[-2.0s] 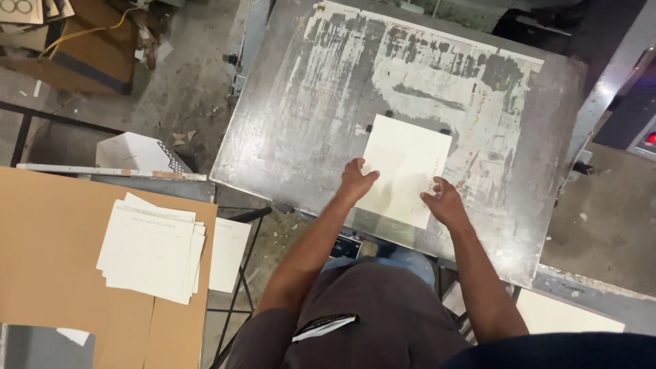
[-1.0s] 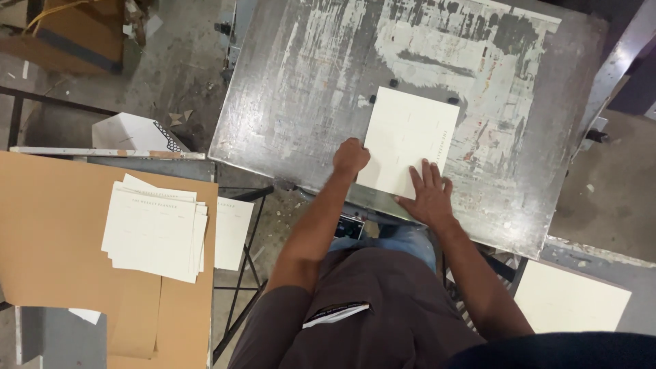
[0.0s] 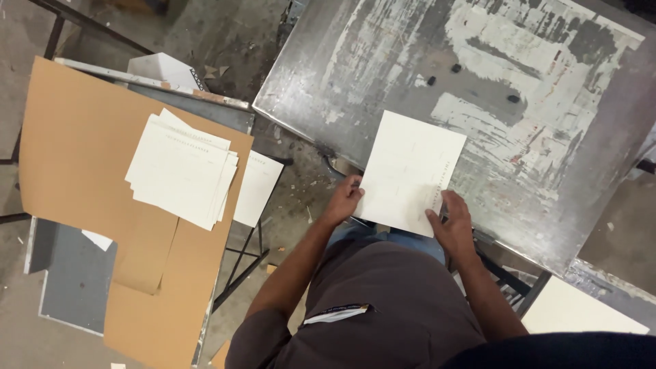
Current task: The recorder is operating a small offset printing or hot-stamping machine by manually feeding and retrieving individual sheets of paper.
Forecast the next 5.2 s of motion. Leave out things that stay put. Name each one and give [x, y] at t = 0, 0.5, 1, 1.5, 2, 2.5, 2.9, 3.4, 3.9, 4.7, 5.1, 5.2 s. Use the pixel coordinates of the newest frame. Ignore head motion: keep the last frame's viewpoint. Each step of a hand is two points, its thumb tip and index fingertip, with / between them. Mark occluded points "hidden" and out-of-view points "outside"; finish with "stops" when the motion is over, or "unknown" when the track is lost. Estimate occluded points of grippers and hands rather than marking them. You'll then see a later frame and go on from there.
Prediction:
cream printed planner sheet: [410, 173] [435, 164] [447, 159] [459, 144] [456, 145] [447, 158] [447, 154] [438, 159] [443, 157] [444, 150] stops
left hand: [363, 191]/[363, 182] [372, 177]/[370, 165] [375, 138]/[406, 115] [388, 154]/[407, 117] [392, 155]/[408, 116] [387, 168]/[391, 165] [399, 173]/[395, 160] [393, 164]/[395, 154] [400, 159]/[398, 149] [391, 157]/[393, 148] [383, 158]/[386, 151] [384, 159]/[386, 150]
right hand: [426, 213]/[441, 193] [456, 192]/[456, 182] [450, 209]/[440, 194] [456, 204]/[447, 192] [464, 202]/[455, 193] [484, 175]/[486, 165] [480, 180]/[482, 169] [474, 180]/[473, 170] [472, 181]/[472, 172] stops

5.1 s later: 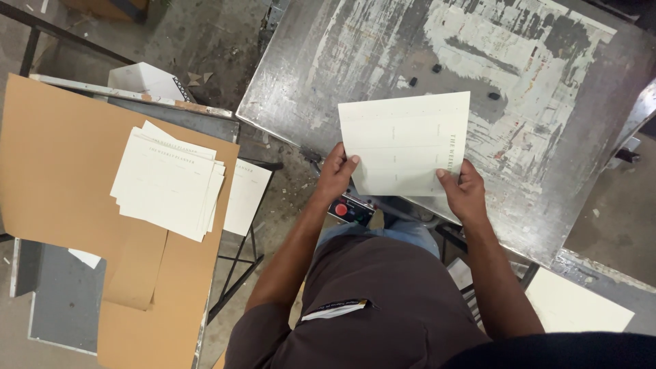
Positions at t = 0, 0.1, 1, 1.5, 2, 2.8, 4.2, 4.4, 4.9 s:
cream printed planner sheet: [405, 146] [405, 146] [186, 143] [153, 202] [170, 207] stops
cream printed planner sheet: [576, 307] [576, 307] [576, 307] [576, 307] [576, 307] [576, 307] outside outside outside
left hand: [357, 158]/[359, 150] [357, 158]/[359, 149] [210, 179]/[202, 179] [172, 237]/[168, 240] unknown
right hand: [440, 171]/[441, 162] [440, 171]/[441, 163] [405, 179]/[410, 153] [412, 180]/[415, 162] [414, 180]/[414, 169] [510, 202]/[513, 203] [533, 190]/[543, 171] [532, 193]/[542, 173] [532, 196]/[544, 177]

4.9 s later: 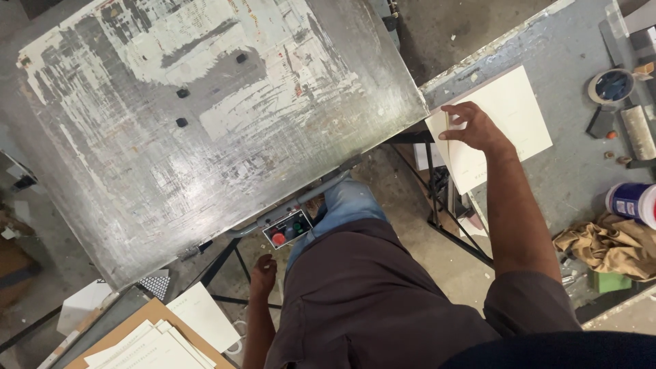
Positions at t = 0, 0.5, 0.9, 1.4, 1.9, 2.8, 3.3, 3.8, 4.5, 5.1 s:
cream printed planner sheet: [497, 128] [509, 133] [564, 133] [285, 169] [297, 154] [278, 149] [277, 151] [277, 148] [279, 140] [273, 135]
left hand: [274, 261]/[271, 253] [276, 258]/[273, 250] [284, 240]/[286, 240] [269, 202]/[285, 201] [275, 193]/[282, 188] [266, 214]/[240, 185] [265, 216]/[239, 190] [262, 215]/[237, 191] [271, 242]/[266, 230] [303, 246]/[298, 228]
right hand: [440, 139]/[443, 109] [455, 140]/[467, 134] [559, 142]/[559, 138] [287, 220]/[290, 221] [325, 172]/[337, 149] [309, 145]/[314, 129] [304, 130]/[306, 115] [307, 125]/[314, 101] [299, 122]/[307, 94] [295, 111]/[289, 78]

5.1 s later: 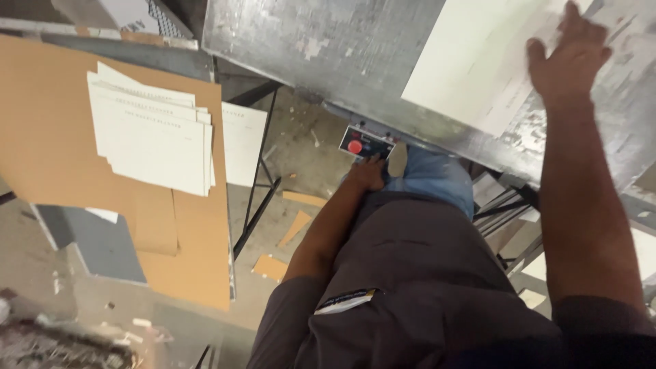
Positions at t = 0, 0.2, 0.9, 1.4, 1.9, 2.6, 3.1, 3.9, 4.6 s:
cream printed planner sheet: [482, 56] [508, 43] hidden hidden hidden [498, 45] [477, 80] [484, 71] [469, 98]
left hand: [380, 180]/[383, 160] [388, 177]/[390, 161] [344, 188]/[346, 180] [356, 182]/[359, 173] [385, 162]/[388, 156] [417, 102]/[419, 84] [423, 102]/[407, 98] [420, 94]/[414, 84] [414, 132]/[409, 130]
right hand: [535, 50]/[573, 8] [534, 46]/[588, 4] [650, 62]/outside [504, 222]/[506, 226] [521, 187]/[523, 175] [537, 122]/[557, 100] [504, 134]/[522, 119] [520, 126]/[532, 115] [507, 154]/[511, 143]

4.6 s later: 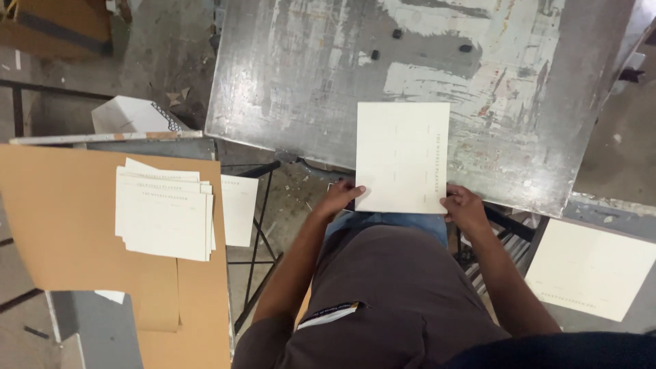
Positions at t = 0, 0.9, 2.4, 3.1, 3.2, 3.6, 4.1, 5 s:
cream printed planner sheet: [402, 157] [251, 167] [261, 169] [156, 222] [162, 222] [150, 233] stops
cream printed planner sheet: [590, 270] [590, 270] [590, 270] [590, 270] [590, 270] [590, 270] [590, 270] [578, 213]
left hand: [363, 188]/[360, 187] [261, 202]/[259, 191] [278, 195]/[278, 185] [206, 230]/[202, 226] [205, 231]/[199, 235] [269, 216]/[255, 206] [304, 223]/[306, 215] [282, 225]/[280, 218]
right hand: [442, 199]/[444, 191] [469, 214]/[472, 204] [464, 219]/[465, 209] [478, 206]/[482, 194] [477, 207]/[482, 195] [458, 218]/[466, 208] [474, 211]/[484, 204] [499, 232]/[513, 222]

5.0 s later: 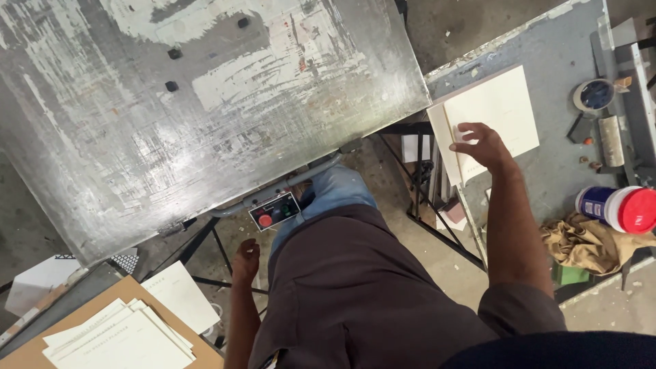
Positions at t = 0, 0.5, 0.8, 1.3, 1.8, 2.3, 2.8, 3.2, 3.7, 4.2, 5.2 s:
cream printed planner sheet: [491, 123] [490, 120] [495, 118] [541, 63] [297, 137] [289, 134] [297, 117] [296, 114] [290, 116] [283, 114] [279, 113]
left hand: [257, 244]/[253, 238] [255, 245]/[252, 238] [257, 244]/[255, 237] [267, 219]/[270, 217] [278, 178]/[298, 174] [274, 178]/[281, 172] [276, 163]/[272, 154] [275, 163]/[261, 146] [281, 181]/[252, 152] [279, 179]/[248, 153] [275, 180]/[245, 154]
right hand: [451, 147]/[460, 128] [450, 147]/[460, 127] [452, 144]/[460, 137] [523, 95]/[530, 92] [327, 186]/[327, 183] [347, 150]/[354, 132] [353, 141]/[352, 123] [350, 134]/[348, 115] [340, 130]/[341, 106] [340, 166]/[344, 117] [334, 159]/[336, 117]

